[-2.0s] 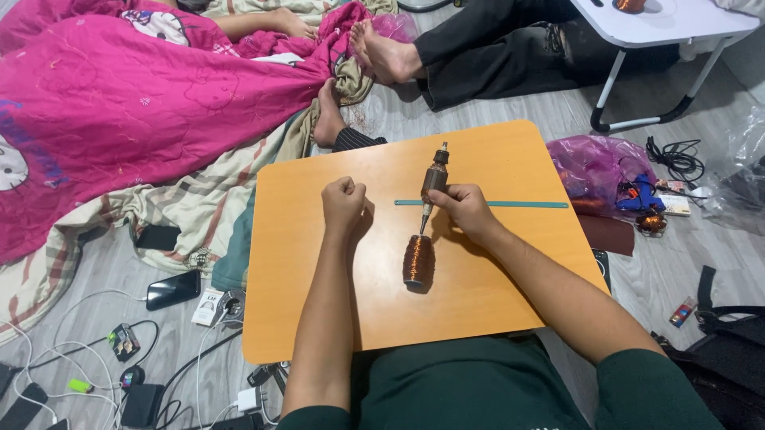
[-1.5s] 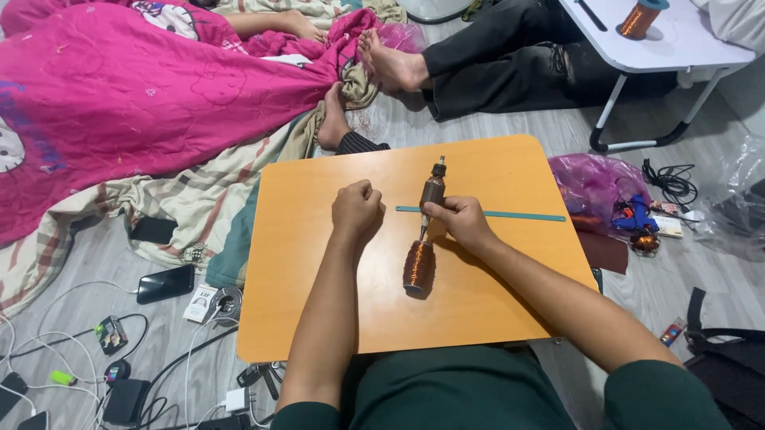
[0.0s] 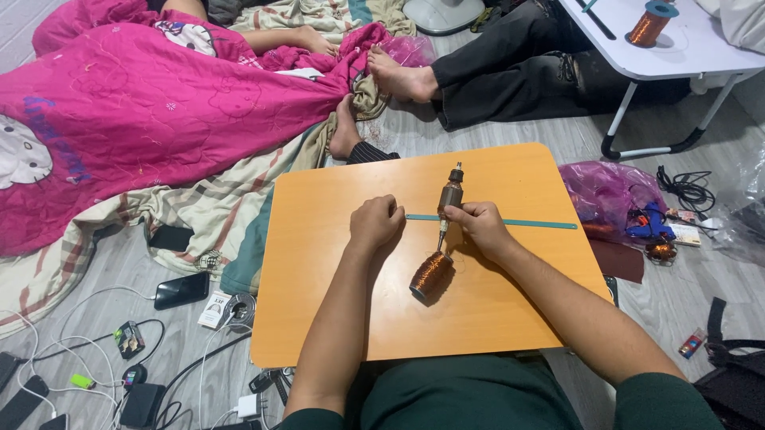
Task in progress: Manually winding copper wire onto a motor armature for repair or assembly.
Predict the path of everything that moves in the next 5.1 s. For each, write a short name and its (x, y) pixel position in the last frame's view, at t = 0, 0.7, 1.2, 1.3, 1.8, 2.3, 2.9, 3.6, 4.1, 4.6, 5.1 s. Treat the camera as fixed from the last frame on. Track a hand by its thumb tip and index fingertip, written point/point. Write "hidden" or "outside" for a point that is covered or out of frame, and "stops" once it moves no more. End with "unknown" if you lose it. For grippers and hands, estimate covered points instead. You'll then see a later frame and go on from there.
left hand: (402, 211)/(390, 219) (402, 210)/(390, 219) (403, 210)/(391, 218) (403, 210)/(391, 218) (403, 210)/(390, 218) (404, 209)/(391, 218) (404, 209)/(391, 218) (403, 208)/(390, 216) (402, 207)/(390, 215) (402, 206)/(390, 215) (431, 200)/(429, 207)

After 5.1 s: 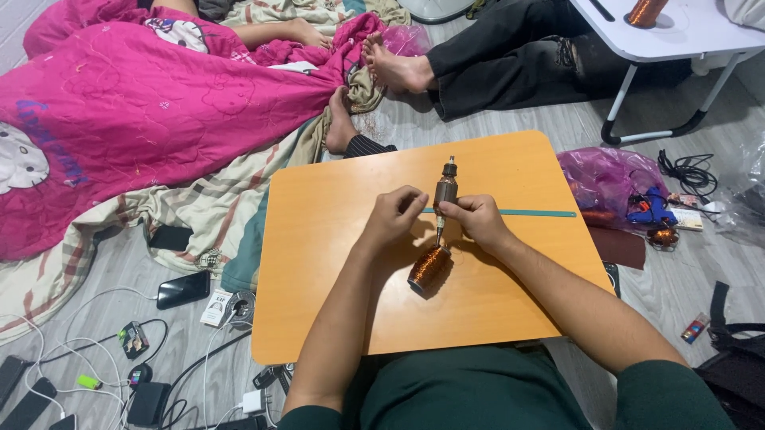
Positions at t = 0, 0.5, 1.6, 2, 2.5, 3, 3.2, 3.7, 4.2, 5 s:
motor armature: (446, 193) (440, 200) (419, 189) (416, 185) (421, 189) (413, 196) (416, 194) (421, 195) (418, 197) (423, 191)
left hand: (429, 197)/(428, 204) (433, 202)/(441, 190) (406, 187)/(425, 184) (402, 181)/(424, 176) (405, 180)/(429, 181) (396, 179)/(422, 188) (405, 182)/(424, 186) (400, 177)/(434, 177) (394, 178)/(426, 193) (414, 188)/(427, 188)
right hand: (434, 204)/(457, 225) (429, 216)/(447, 224) (454, 194)/(451, 196) (450, 200)/(447, 200) (448, 203)/(446, 201) stops

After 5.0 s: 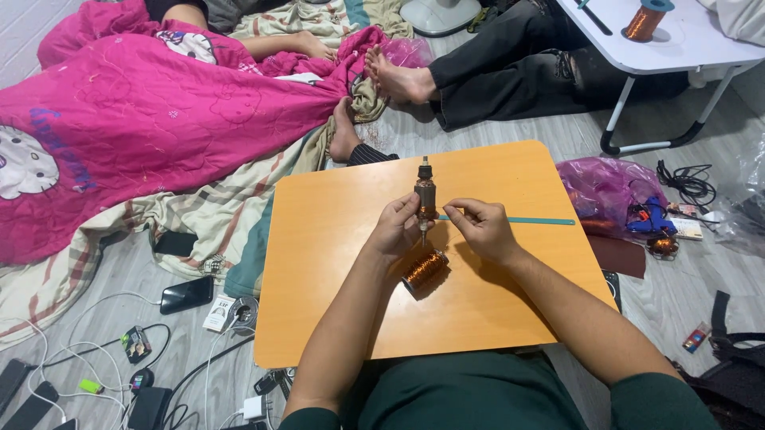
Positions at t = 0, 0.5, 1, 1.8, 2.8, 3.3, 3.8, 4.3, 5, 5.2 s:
left hand: (416, 193)/(430, 194) (412, 188)/(433, 191) (421, 193)/(431, 192) (402, 183)/(427, 197) (407, 185)/(430, 202) (418, 190)/(429, 195) (417, 190)/(434, 202) (416, 191)/(423, 196) (410, 187)/(427, 202) (409, 186)/(428, 204)

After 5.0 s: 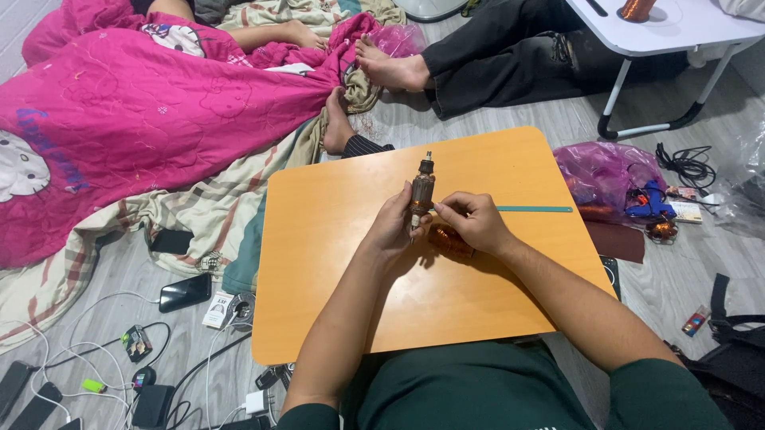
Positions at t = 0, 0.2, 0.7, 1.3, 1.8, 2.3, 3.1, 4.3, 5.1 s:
left hand: (405, 180)/(423, 196) (404, 180)/(424, 197) (415, 185)/(423, 188) (411, 179)/(428, 192) (399, 175)/(434, 182) (405, 179)/(431, 182) (415, 182)/(431, 186) (417, 188)/(427, 190) (418, 185)/(432, 178)

